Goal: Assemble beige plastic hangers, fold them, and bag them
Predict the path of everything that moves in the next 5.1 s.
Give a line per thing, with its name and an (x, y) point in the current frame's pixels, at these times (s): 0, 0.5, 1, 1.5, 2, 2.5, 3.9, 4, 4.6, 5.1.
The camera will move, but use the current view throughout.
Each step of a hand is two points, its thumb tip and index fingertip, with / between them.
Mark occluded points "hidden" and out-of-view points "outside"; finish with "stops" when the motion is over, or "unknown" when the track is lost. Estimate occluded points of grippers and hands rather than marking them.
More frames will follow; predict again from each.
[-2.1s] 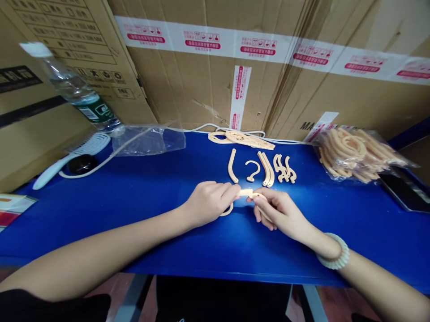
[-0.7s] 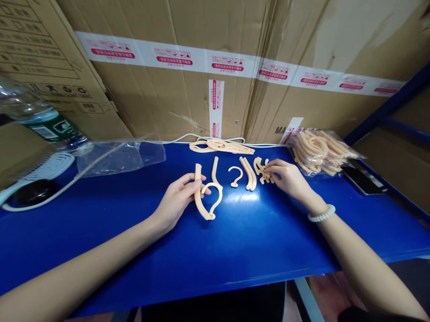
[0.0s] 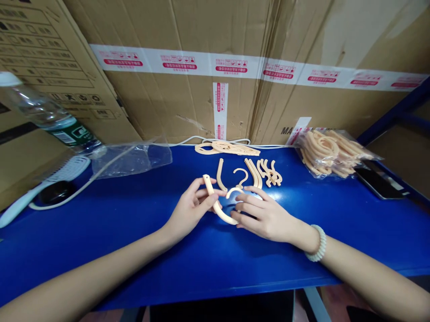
beige curved hanger arm: (216, 205) (215, 200) (202, 200) (201, 172) (212, 175) (212, 180) stops
beige hanger hook: (235, 191) (250, 196) (250, 196) (249, 183) (253, 172) hidden hidden hidden hidden hidden
left hand: (221, 192)/(215, 182) (229, 221)/(231, 217) (225, 219)/(223, 227) (211, 189)/(220, 190) (213, 193)/(220, 189) (222, 212)/(233, 191) (220, 213)/(231, 191) (221, 213)/(231, 191) (221, 208)/(229, 189) (211, 191)/(217, 182)
right hand: (238, 220)/(233, 216) (235, 224)/(234, 219) (232, 231)/(230, 223) (242, 200)/(239, 196) (241, 189)/(236, 185) (270, 186)/(263, 174) (277, 186)/(266, 178) (277, 185)/(266, 178) (259, 160)/(255, 158) (233, 152)/(237, 149)

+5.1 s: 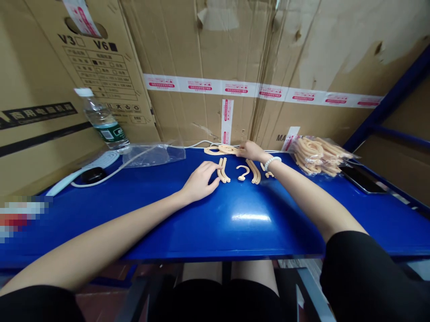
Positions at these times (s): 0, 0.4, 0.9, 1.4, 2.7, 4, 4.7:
beige folding hanger: (232, 149) (233, 150) (250, 167) (240, 181) (222, 209) (220, 205) (225, 193)
small beige hanger clip: hidden hidden hidden hidden (260, 181) (279, 150) hidden
left hand: (218, 177)/(224, 171) (218, 178)/(224, 168) (223, 172)/(223, 163) (233, 185)/(230, 184) (240, 194)/(239, 195) (237, 181)/(235, 189) (228, 179)/(231, 173)
right hand: (235, 153)/(239, 152) (233, 150)/(236, 149) (258, 164)/(254, 155) (250, 182)/(249, 176) (243, 188)/(243, 189) (273, 162)/(272, 157) (254, 180)/(246, 170)

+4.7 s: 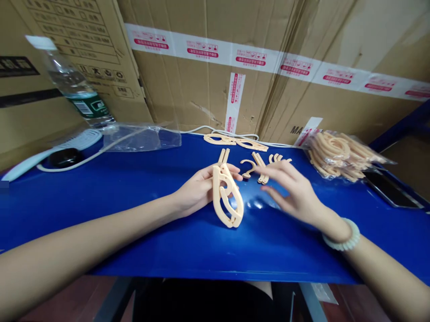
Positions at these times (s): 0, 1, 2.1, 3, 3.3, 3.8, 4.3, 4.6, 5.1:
beige folding hanger: (226, 197) (224, 189) (215, 185) (217, 185) (219, 184) (225, 178) (233, 179) (236, 190) (235, 193)
beige curved hanger arm: hidden (267, 182) (283, 175) (269, 167) stops
small beige hanger clip: hidden hidden hidden hidden hidden hidden (264, 176) (260, 202) (258, 204)
beige hanger hook: hidden (239, 183) (228, 176) (233, 175) (234, 174) (250, 192) (244, 199) (235, 206) (219, 218)
left hand: (231, 180)/(236, 172) (233, 181)/(232, 186) (219, 171)/(219, 182) (223, 169)/(221, 181) (226, 178)/(227, 178) (229, 179)/(231, 187) (230, 183)/(236, 180) (232, 189)/(238, 181) (235, 195)/(226, 199)
right hand: (266, 184)/(256, 170) (252, 200)/(249, 203) (264, 186)/(259, 193) (277, 179)/(270, 181) (281, 181)/(269, 182) (270, 192)/(249, 176) (267, 182)/(263, 171) (250, 193)/(250, 199) (247, 197)/(253, 215)

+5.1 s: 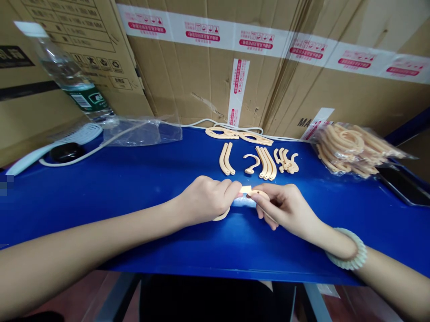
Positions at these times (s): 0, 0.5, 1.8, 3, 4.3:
beige folding hanger: (239, 191) (215, 193) (226, 191) (209, 179) (230, 158)
small beige hanger clip: (263, 202) (295, 180) hidden hidden hidden
beige hanger hook: (222, 216) (219, 204) (241, 179) (267, 199) (243, 157)
left hand: (239, 192)/(229, 196) (231, 174)/(234, 184) (234, 166)/(231, 169) (237, 201)/(237, 209) (230, 176)/(236, 165)
right hand: (251, 194)/(258, 213) (287, 162)/(284, 165) (245, 214)/(237, 203) (252, 207)/(252, 203) (287, 168)/(279, 154)

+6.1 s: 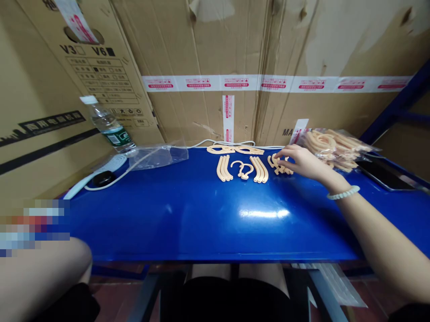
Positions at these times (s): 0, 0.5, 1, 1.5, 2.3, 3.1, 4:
beige folding hanger: (249, 150) (249, 150) (249, 150) (249, 149) (257, 141) (246, 191) (238, 193)
right hand: (278, 160)/(275, 160) (277, 160)/(275, 161) (267, 151)/(265, 151) (255, 151)/(257, 149) (264, 138)/(264, 138) (259, 178)/(258, 179) (251, 184)/(247, 174)

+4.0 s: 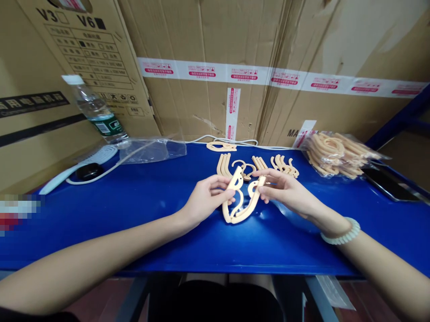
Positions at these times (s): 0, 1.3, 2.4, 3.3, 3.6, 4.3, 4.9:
beige folding hanger: (242, 199) (224, 219) (226, 209) (230, 201) (233, 197) (226, 189) (221, 191)
small beige hanger clip: hidden (267, 182) (286, 156) hidden hidden hidden hidden
beige curved hanger arm: hidden hidden hidden hidden hidden (270, 186) (290, 174)
left hand: (239, 192)/(233, 184) (245, 204)/(246, 208) (244, 193)/(246, 192) (236, 184)/(239, 178) (236, 176)/(243, 184) (233, 178)/(232, 192) (226, 175)/(226, 187)
right hand: (257, 190)/(252, 177) (249, 200)/(255, 197) (292, 158)/(287, 154) (249, 209)/(240, 205) (243, 212)/(242, 216) (252, 200)/(249, 208) (266, 185)/(261, 191)

